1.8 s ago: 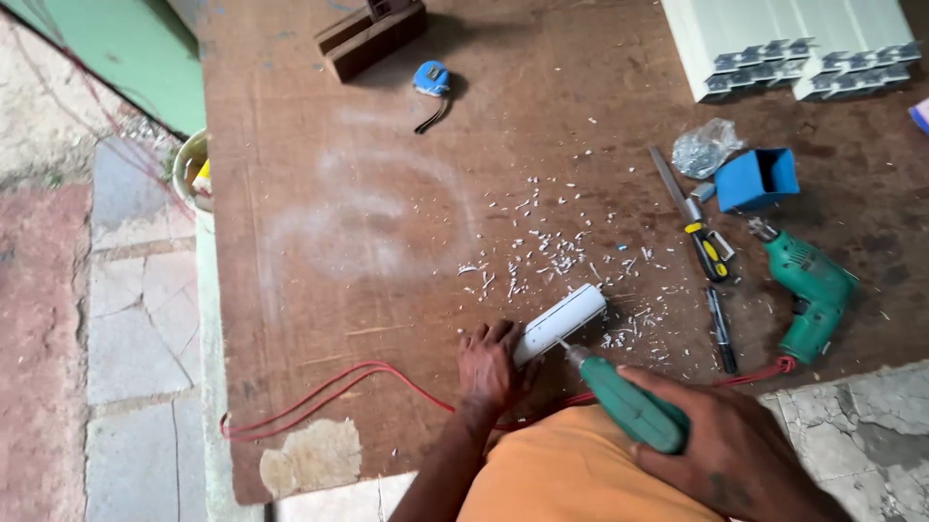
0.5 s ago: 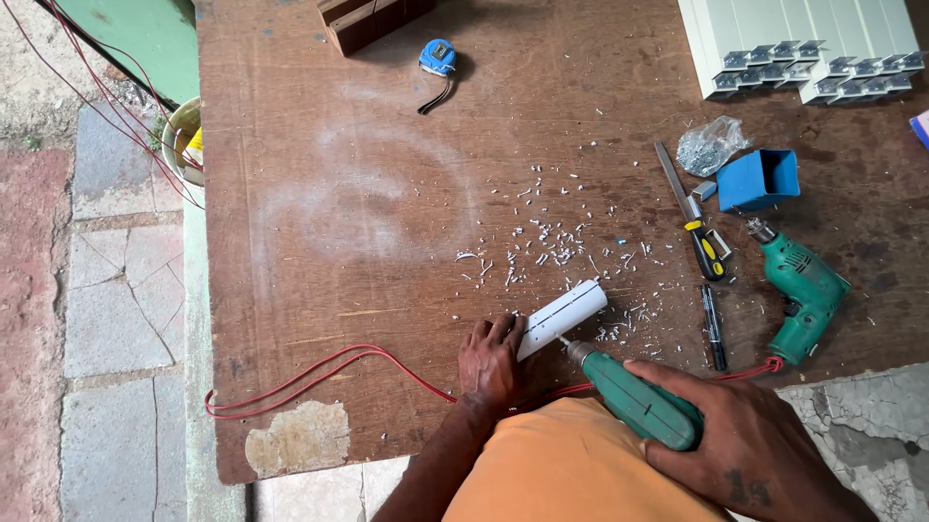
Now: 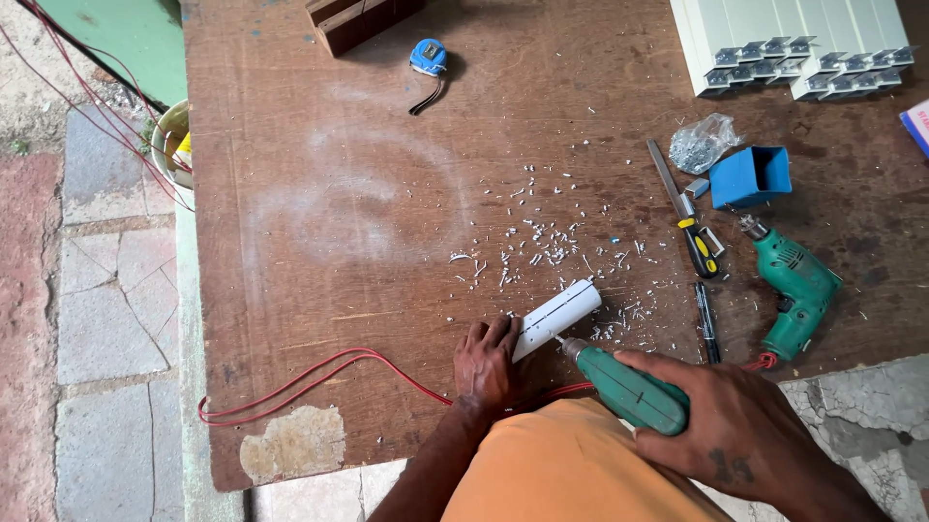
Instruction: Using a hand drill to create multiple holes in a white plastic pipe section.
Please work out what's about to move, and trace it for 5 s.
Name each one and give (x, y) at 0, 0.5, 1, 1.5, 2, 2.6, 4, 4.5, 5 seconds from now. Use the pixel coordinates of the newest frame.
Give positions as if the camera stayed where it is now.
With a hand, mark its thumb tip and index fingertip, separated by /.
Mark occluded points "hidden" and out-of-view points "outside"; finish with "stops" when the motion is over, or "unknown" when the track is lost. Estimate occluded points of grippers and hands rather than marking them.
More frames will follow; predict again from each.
green electric drill with bit: (629, 389) (608, 387) (669, 408) (644, 414) (634, 406) (635, 409) (620, 399) (607, 388) (649, 400)
right hand: (638, 443)/(629, 357) (622, 441)/(605, 353) (683, 474)/(676, 371) (653, 478)/(645, 378) (640, 466)/(634, 372) (650, 476)/(635, 375) (629, 455)/(624, 364) (618, 446)/(609, 353) (653, 459)/(653, 367)

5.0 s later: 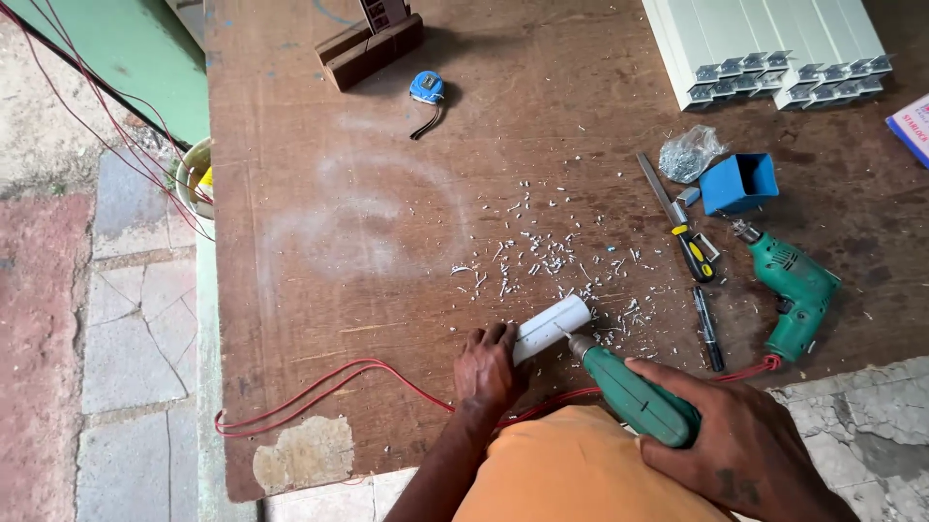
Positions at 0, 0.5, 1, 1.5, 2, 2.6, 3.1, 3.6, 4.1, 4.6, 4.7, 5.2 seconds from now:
white plastic pipe section: (539, 332) (535, 324) (536, 327) (536, 326) (544, 321) (550, 330) (549, 331) (547, 332) (546, 325) (548, 332) (554, 334) (560, 343)
green electric drill with bit: (637, 394) (635, 396) (638, 393) (630, 386) (619, 370) (654, 392) (647, 392) (640, 386) (632, 378) (623, 389) (624, 396) (644, 398)
left hand: (530, 365)/(511, 326) (529, 353)/(505, 314) (528, 359)/(508, 323) (525, 362)/(509, 315) (526, 355)/(516, 313) (547, 359)/(522, 324) (548, 363)/(522, 324) (547, 363)/(520, 324) (547, 355)/(525, 325) (540, 362)/(522, 327) (540, 367)/(528, 329) (558, 372)/(542, 332)
right hand: (642, 451)/(640, 363) (636, 449)/(637, 366) (640, 446)/(638, 362) (638, 441)/(631, 356) (624, 426)/(619, 343) (657, 443)/(656, 365) (651, 440)/(653, 363) (644, 439)/(643, 359) (633, 427)/(631, 341) (637, 442)/(624, 357) (631, 443)/(621, 360) (648, 443)/(651, 364)

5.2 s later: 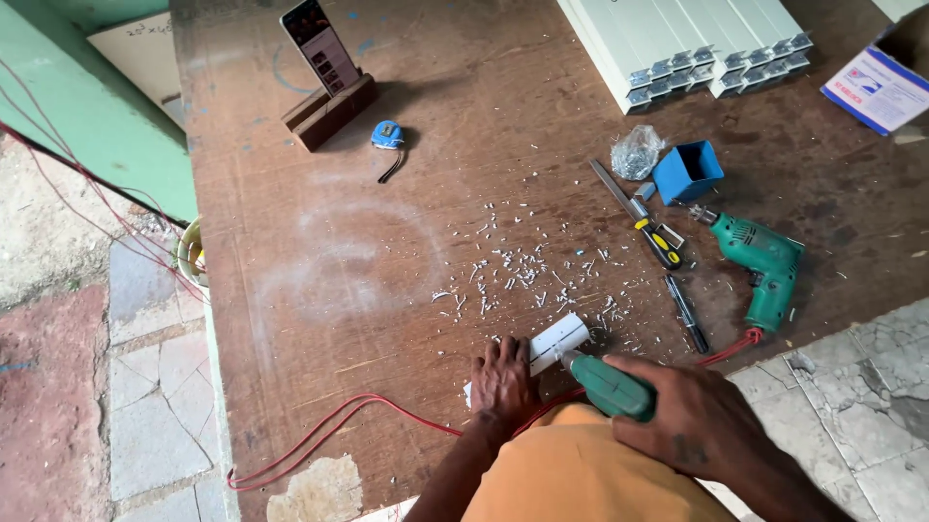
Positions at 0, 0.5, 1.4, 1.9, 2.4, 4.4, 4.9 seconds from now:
white plastic pipe section: (543, 351) (526, 339) (425, 331) (422, 316) (462, 328) (497, 325) (489, 316)
green electric drill with bit: (610, 387) (874, 431) (737, 375) (746, 335) (743, 322) hidden hidden
left hand: (545, 380)/(524, 343) (524, 372)/(506, 331) (440, 349)/(426, 311) (448, 321)/(430, 288) (495, 335)/(479, 299) (498, 330)/(492, 297) (499, 299)/(470, 278)
right hand: (615, 429)/(615, 355) outside/(864, 362) (742, 360)/(670, 377) (755, 333)/(674, 352) (775, 350)/(675, 342) unknown

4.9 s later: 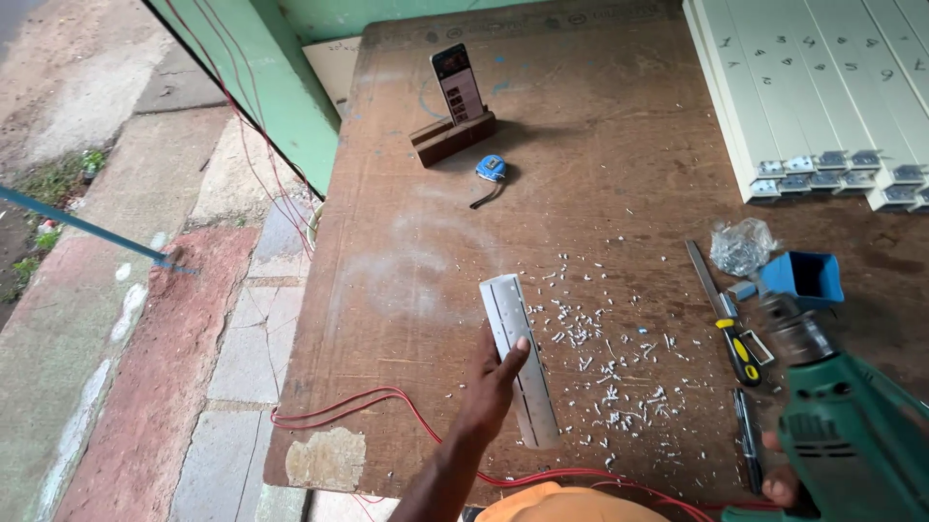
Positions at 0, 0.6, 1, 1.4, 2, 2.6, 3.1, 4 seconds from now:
white plastic pipe section: (518, 360) (530, 354) (521, 354) (523, 343) (492, 300) (501, 349) (496, 404) (505, 230)
green electric drill with bit: hidden (721, 446) (697, 448) (698, 440) (697, 432) (690, 430) (694, 428) (690, 436)
left hand: (531, 346)/(513, 317) (559, 364)/(527, 330) (493, 328)/(520, 322) (547, 356)/(522, 306) (521, 318)/(499, 271) (508, 358)/(509, 335) (524, 361)/(466, 279) (512, 229)/(484, 168)

